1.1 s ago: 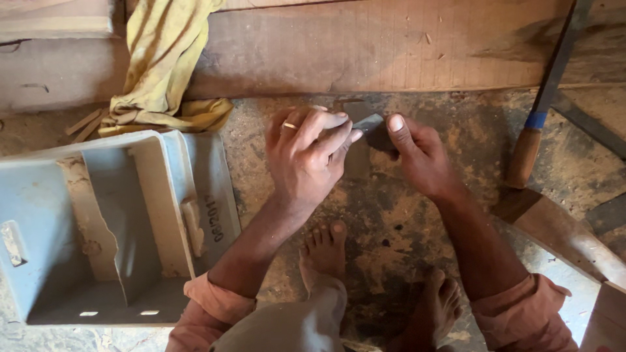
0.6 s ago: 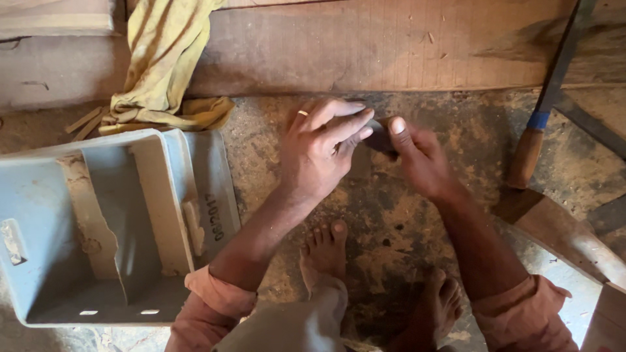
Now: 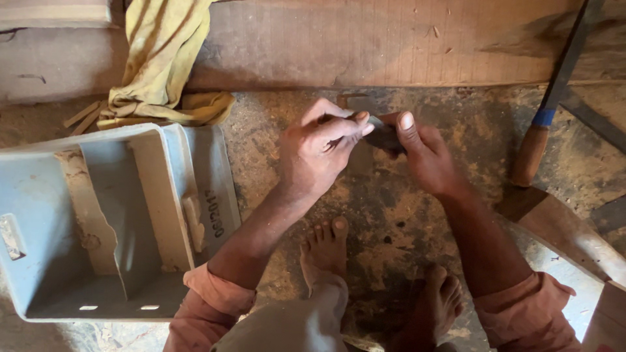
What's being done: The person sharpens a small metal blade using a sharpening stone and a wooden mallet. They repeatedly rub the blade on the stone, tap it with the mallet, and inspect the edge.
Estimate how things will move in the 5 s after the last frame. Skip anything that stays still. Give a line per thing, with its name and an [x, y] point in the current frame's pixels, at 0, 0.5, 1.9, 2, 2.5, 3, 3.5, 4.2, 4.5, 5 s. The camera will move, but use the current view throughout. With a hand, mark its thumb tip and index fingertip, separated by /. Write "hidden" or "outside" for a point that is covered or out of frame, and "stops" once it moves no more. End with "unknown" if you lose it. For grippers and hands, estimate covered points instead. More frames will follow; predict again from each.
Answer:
wide chisel with wooden handle: [388, 137] [381, 139] [428, 139] [426, 117] [430, 147] [434, 132] [427, 136] [428, 133] [429, 117] [436, 115]
left hand: [371, 129]/[362, 124] [360, 120]/[355, 115] [397, 191]/[386, 139] [397, 193]/[385, 133] [395, 204]/[388, 145] [359, 168]/[356, 142] [350, 149]/[347, 126] [344, 162]/[357, 149] [351, 136]/[360, 115] [348, 132]/[358, 120]
right hand: [407, 117]/[374, 128] [398, 127]/[373, 137] [467, 147]/[458, 124] [470, 137]/[465, 117] [457, 161]/[443, 141] [455, 150]/[455, 125] [438, 151]/[430, 129] [379, 159]/[372, 136] [377, 138]/[366, 113] [372, 132]/[372, 111]

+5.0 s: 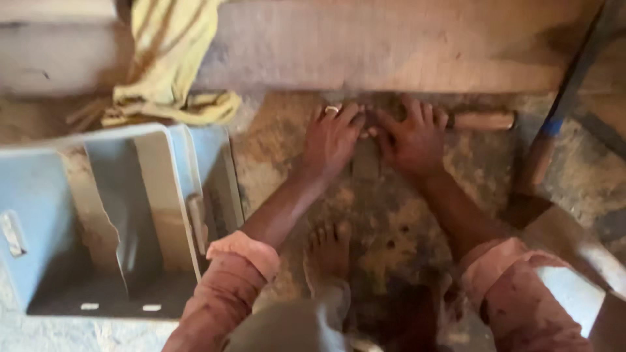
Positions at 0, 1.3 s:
left hand: [349, 134]/[360, 123] [345, 144]/[362, 135]

